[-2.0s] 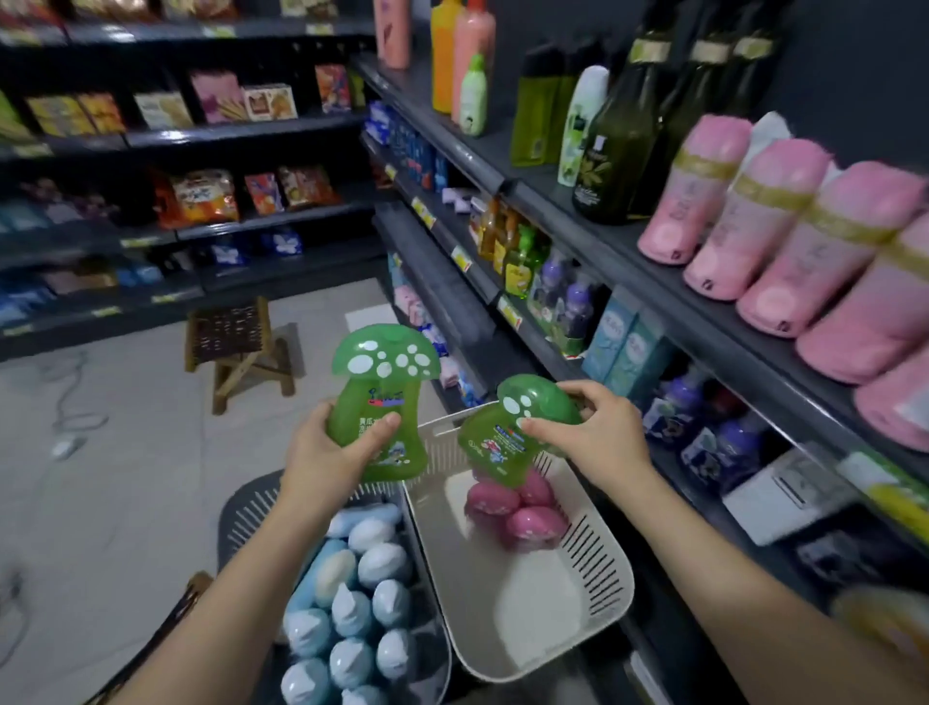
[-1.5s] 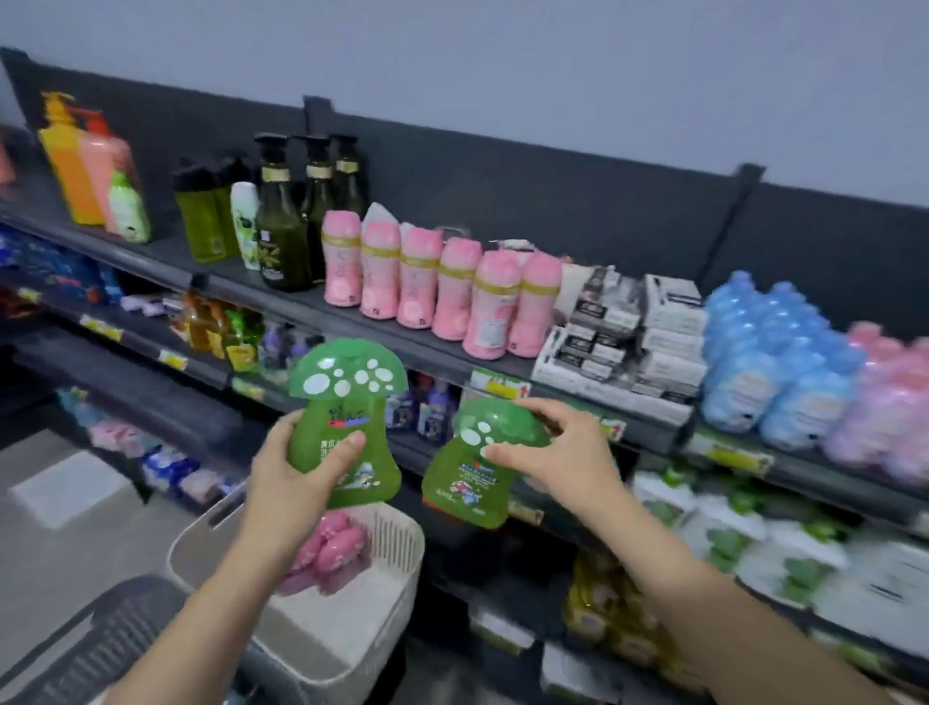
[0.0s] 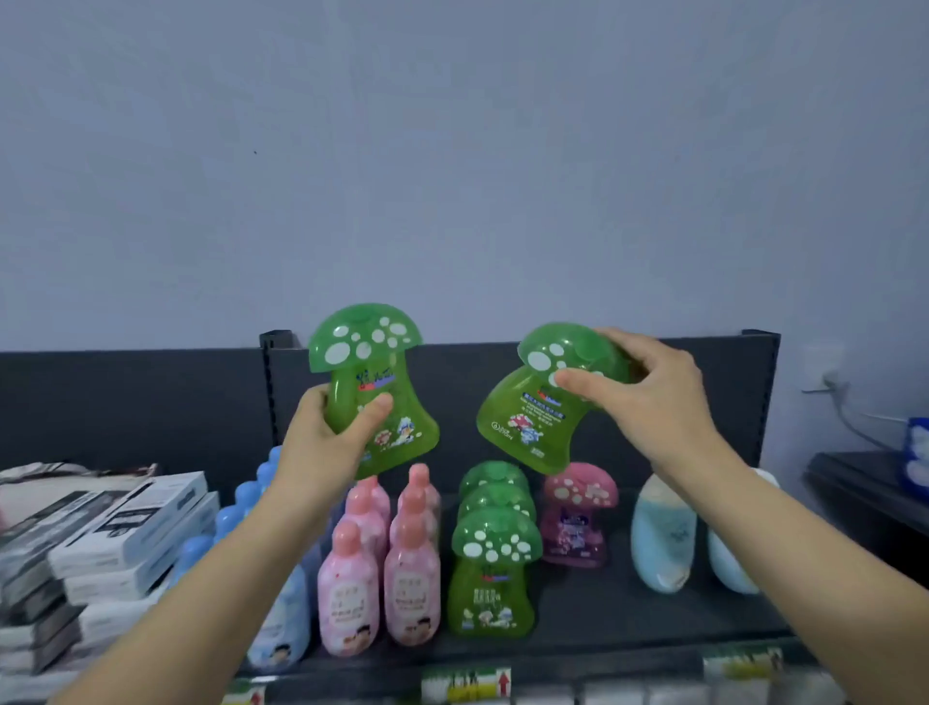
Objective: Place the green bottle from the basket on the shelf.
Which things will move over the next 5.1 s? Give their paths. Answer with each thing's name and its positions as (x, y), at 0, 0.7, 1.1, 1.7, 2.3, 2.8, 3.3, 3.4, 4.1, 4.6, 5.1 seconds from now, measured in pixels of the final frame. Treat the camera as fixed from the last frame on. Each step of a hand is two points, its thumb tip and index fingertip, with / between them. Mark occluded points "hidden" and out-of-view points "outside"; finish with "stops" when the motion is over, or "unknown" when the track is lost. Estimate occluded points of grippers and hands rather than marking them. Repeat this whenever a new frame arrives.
green mushroom-shaped bottle: (552, 395) (482, 425) (480, 455) (486, 458) stops
green mushroom-shaped bottle: (372, 387) (413, 353) (421, 360) (439, 370) (449, 368) (451, 377) (471, 373) (484, 367) (487, 431) (490, 438) (486, 439)
left hand: (384, 391)/(359, 386) (421, 367)/(409, 355) (423, 376)/(411, 364) (438, 385)/(426, 373) (449, 381)/(437, 370) (452, 391)/(441, 380) (471, 392)/(459, 375) (486, 392)/(473, 371) (451, 415)/(449, 410) (474, 426)/(474, 419) (474, 439)/(471, 431)
right hand: (552, 379)/(570, 346) (480, 422)/(486, 400) (482, 461)/(481, 438) (482, 439)/(476, 447) (481, 443)/(473, 447) (486, 433)/(477, 445) (512, 331)/(501, 329) (499, 337)/(489, 323) (483, 439)/(474, 425) (498, 434)/(494, 430) (499, 438)/(495, 434)

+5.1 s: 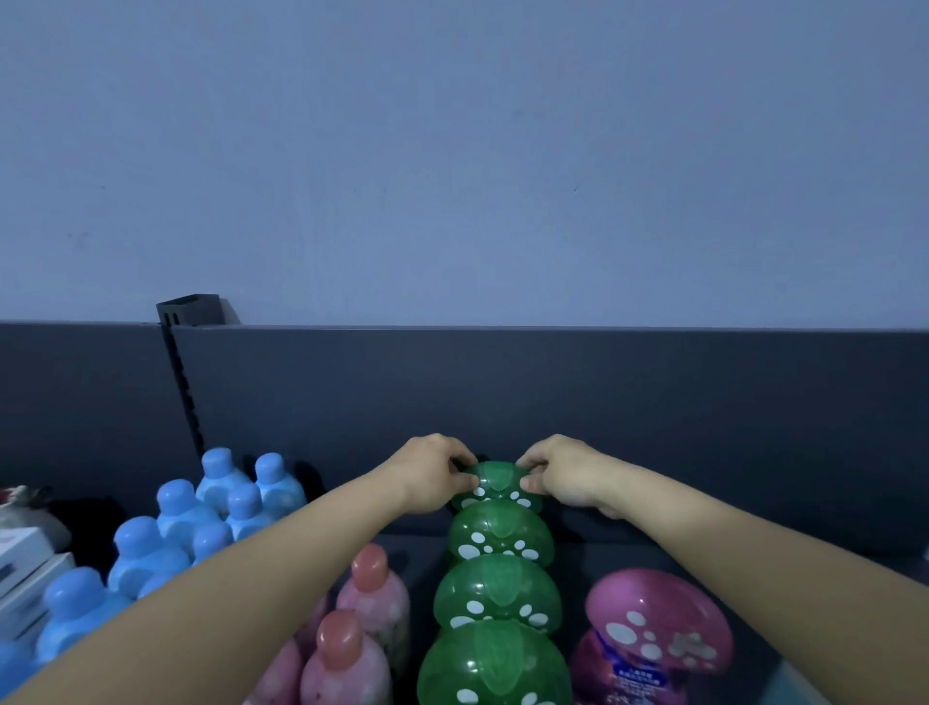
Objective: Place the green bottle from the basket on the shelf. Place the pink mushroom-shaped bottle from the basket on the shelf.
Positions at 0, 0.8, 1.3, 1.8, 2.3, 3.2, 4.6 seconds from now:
left hand: (478, 479)/(477, 460) (78, 542)/(86, 510) unknown
right hand: (518, 479)/(513, 466) (335, 466)/(328, 414) unknown

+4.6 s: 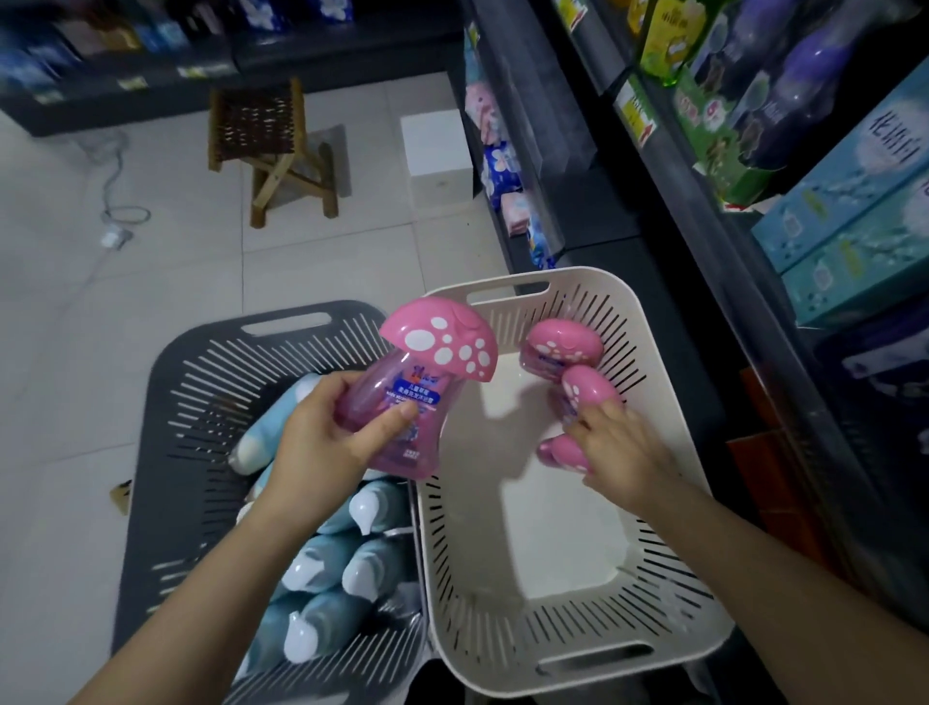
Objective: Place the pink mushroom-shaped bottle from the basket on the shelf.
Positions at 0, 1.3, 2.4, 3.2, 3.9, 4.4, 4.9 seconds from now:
pink mushroom-shaped bottle: (568, 454) outside hidden hidden hidden hidden hidden

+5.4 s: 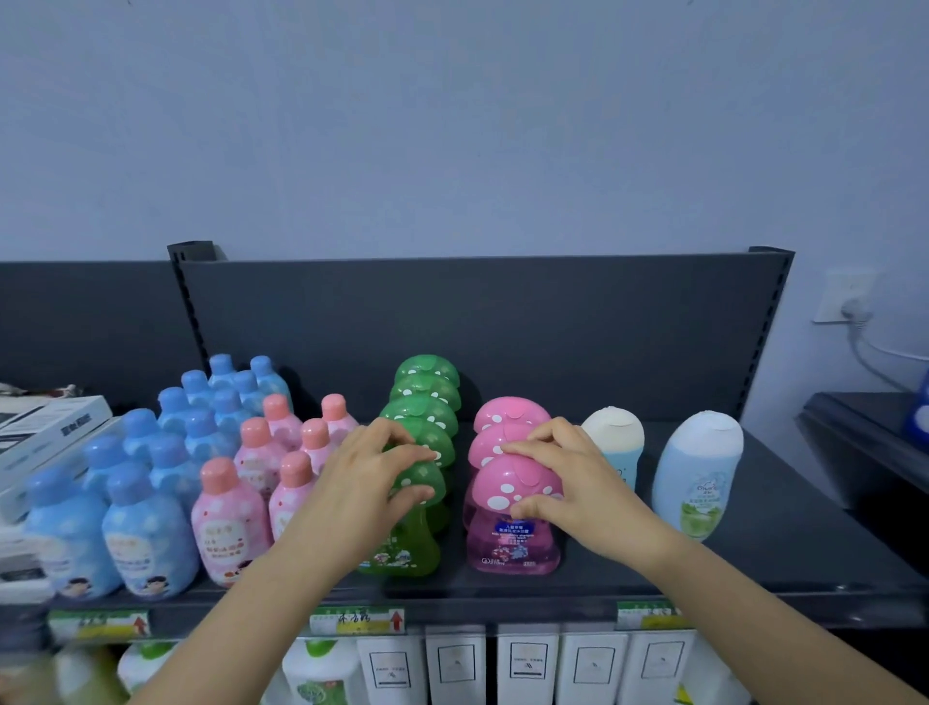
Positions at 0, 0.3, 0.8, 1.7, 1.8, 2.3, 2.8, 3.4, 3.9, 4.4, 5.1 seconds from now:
left hand: (424, 500)/(429, 459) (425, 500)/(430, 461) (370, 514)/(364, 475) unknown
right hand: (502, 505)/(497, 440) (503, 500)/(494, 437) (491, 485)/(486, 428) outside outside outside outside outside outside outside outside

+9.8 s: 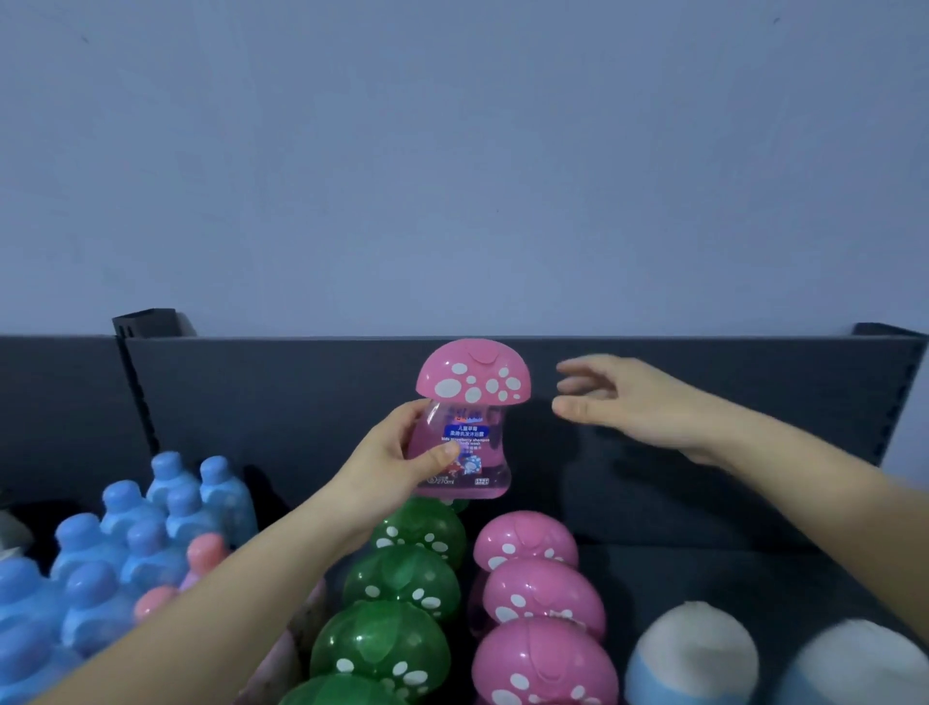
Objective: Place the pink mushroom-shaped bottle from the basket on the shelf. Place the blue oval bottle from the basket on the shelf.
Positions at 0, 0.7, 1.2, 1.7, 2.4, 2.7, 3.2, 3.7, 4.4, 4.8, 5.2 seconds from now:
pink mushroom-shaped bottle: (467, 419) (560, 423) (536, 483) (508, 499) (510, 501) (500, 502) (500, 502) (500, 502) hidden hidden hidden
left hand: (454, 447)/(451, 406) (536, 452)/(527, 395) (441, 481)/(440, 459) (430, 476)/(434, 451) (440, 475)/(442, 450) (437, 496)/(447, 475) (422, 597)/(430, 565) (249, 628)/(248, 595) unknown
right hand: (545, 406)/(547, 366) (574, 365)/(554, 358) (532, 459)/(520, 451) (506, 476)/(498, 465) (508, 477)/(500, 461) (484, 518)/(463, 486) (517, 594)/(496, 587) (447, 561)/(417, 499) unknown

